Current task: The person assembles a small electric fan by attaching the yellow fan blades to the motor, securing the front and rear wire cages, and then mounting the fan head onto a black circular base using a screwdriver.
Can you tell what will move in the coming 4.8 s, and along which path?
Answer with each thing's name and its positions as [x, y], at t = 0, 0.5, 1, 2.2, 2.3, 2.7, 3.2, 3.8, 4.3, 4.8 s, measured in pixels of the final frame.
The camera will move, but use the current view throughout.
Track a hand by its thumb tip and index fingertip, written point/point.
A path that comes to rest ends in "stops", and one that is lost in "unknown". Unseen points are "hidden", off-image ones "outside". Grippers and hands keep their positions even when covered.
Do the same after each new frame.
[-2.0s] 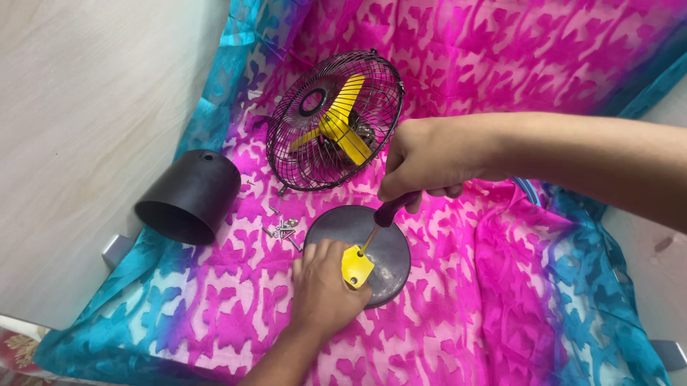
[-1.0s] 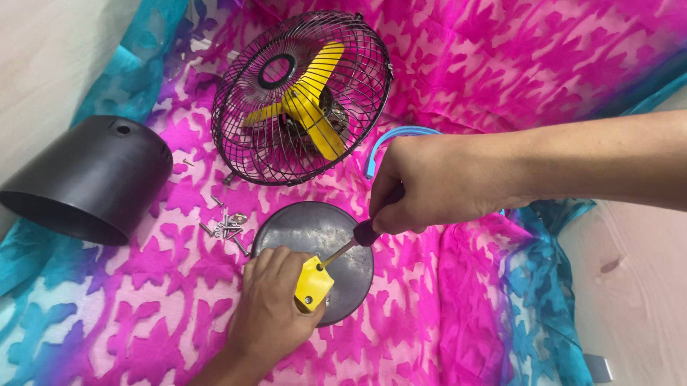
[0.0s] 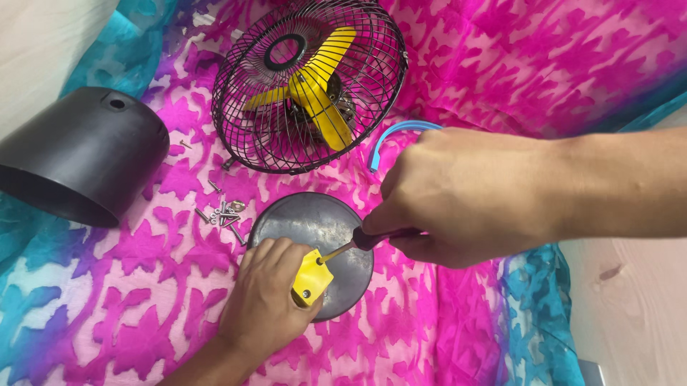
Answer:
dark-handled screwdriver: [365, 238] [370, 233] [366, 232] [383, 239] [384, 241] [373, 238] [378, 233] [365, 236] [359, 225] [366, 232]
right hand: [396, 245]/[360, 243] [379, 215]/[405, 231] [377, 231]/[375, 224] [423, 247]/[372, 235] [428, 249]/[385, 234] [381, 238]/[405, 247] [405, 242]/[379, 230] [375, 220]/[386, 234] [377, 224]/[368, 215] [405, 231]/[387, 223]

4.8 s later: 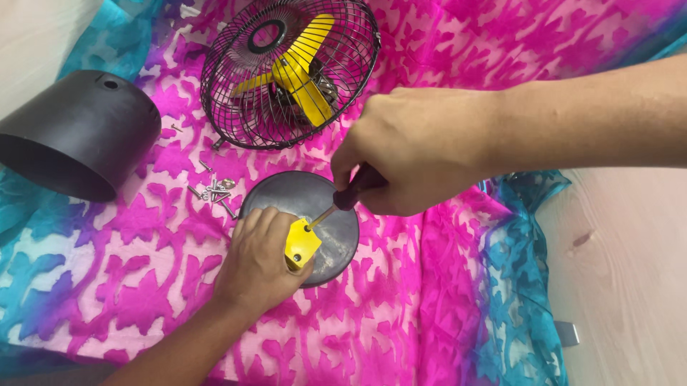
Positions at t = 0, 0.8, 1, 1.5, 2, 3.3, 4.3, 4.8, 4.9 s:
dark-handled screwdriver: [347, 198] [355, 193] [353, 191] [344, 195] [362, 196] [361, 198] [382, 250] [410, 220] [410, 220]
yellow plastic mounting block: [301, 243] [304, 246] [303, 246] [303, 241] [303, 241] [304, 239] [327, 226] [343, 224] [351, 229]
left hand: [308, 258]/[294, 223] [309, 262]/[300, 223] [309, 265]/[297, 230] [310, 261]/[296, 224] [310, 259]/[295, 222] [311, 256]/[300, 220] [310, 233]/[323, 189] [333, 237]/[331, 194] [345, 239]/[337, 202]
right hand: [382, 196]/[366, 192] [381, 192]/[374, 191] [371, 201]/[364, 195] [377, 191]/[345, 197] [369, 188]/[388, 197] [396, 202]/[351, 198] [373, 278]/[386, 244] [363, 291]/[396, 224] [356, 296]/[395, 216]

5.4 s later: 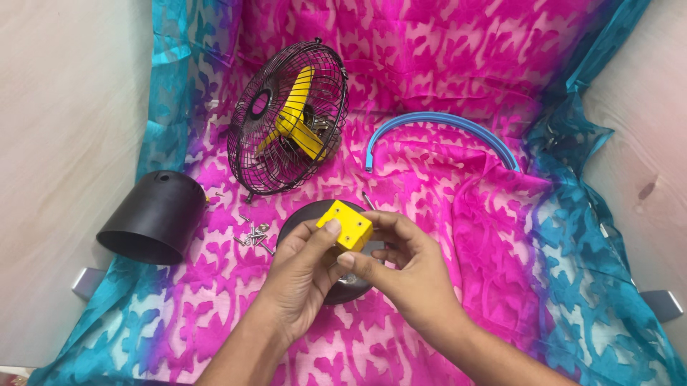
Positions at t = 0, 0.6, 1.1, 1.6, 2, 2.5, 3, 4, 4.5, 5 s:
dark-handled screwdriver: [389, 244] [389, 244] [389, 244] [389, 244] [389, 244] [389, 244] [389, 244] [389, 244] [379, 232] [392, 238]
yellow plastic mounting block: [346, 225] [366, 233] [363, 225] [372, 241] [365, 237] [373, 251] [370, 243] [311, 197] [303, 203] [280, 208]
left hand: [331, 221]/[338, 220] [353, 227]/[354, 229] [370, 235]/[365, 216] [369, 230]/[378, 234] [361, 217]/[361, 249] [367, 225]/[370, 250] [366, 225]/[372, 245] [326, 207]/[306, 182] [284, 191]/[307, 193] [253, 195]/[288, 196]
right hand: [351, 263]/[364, 222] [391, 229]/[379, 215] [379, 241]/[368, 226] [385, 241]/[368, 232] [382, 233]/[365, 239] [378, 251]/[362, 229] [381, 249]/[362, 213] [368, 192]/[373, 194] [396, 269]/[406, 260] [427, 275]/[412, 266]

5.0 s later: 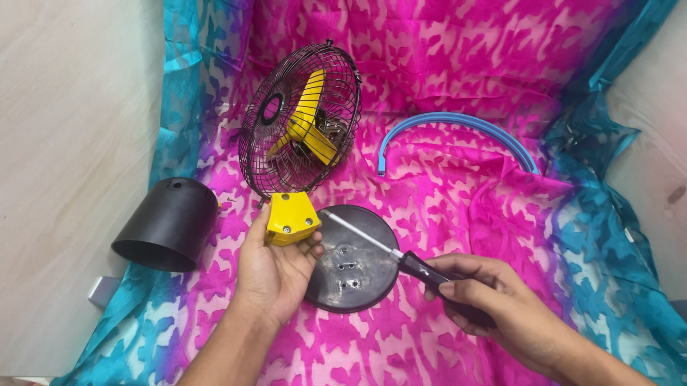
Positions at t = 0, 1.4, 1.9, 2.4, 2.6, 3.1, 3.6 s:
dark-handled screwdriver: [413, 266] [413, 300] [421, 289] [418, 282] [422, 289] stops
yellow plastic mounting block: [291, 218] [296, 227] [298, 203] [306, 198] [306, 197] [296, 203] [292, 212]
left hand: [264, 205]/[299, 205] [297, 209]/[309, 219] [333, 201]/[302, 169] [349, 203]/[310, 164] [347, 204]/[309, 164] [331, 202]/[300, 172] [335, 196]/[301, 169]
right hand: [445, 287]/[428, 276] [446, 296]/[424, 274] [455, 308]/[442, 281] [444, 303]/[435, 271] [439, 307]/[444, 274] [448, 306]/[441, 269] [460, 315]/[453, 279]

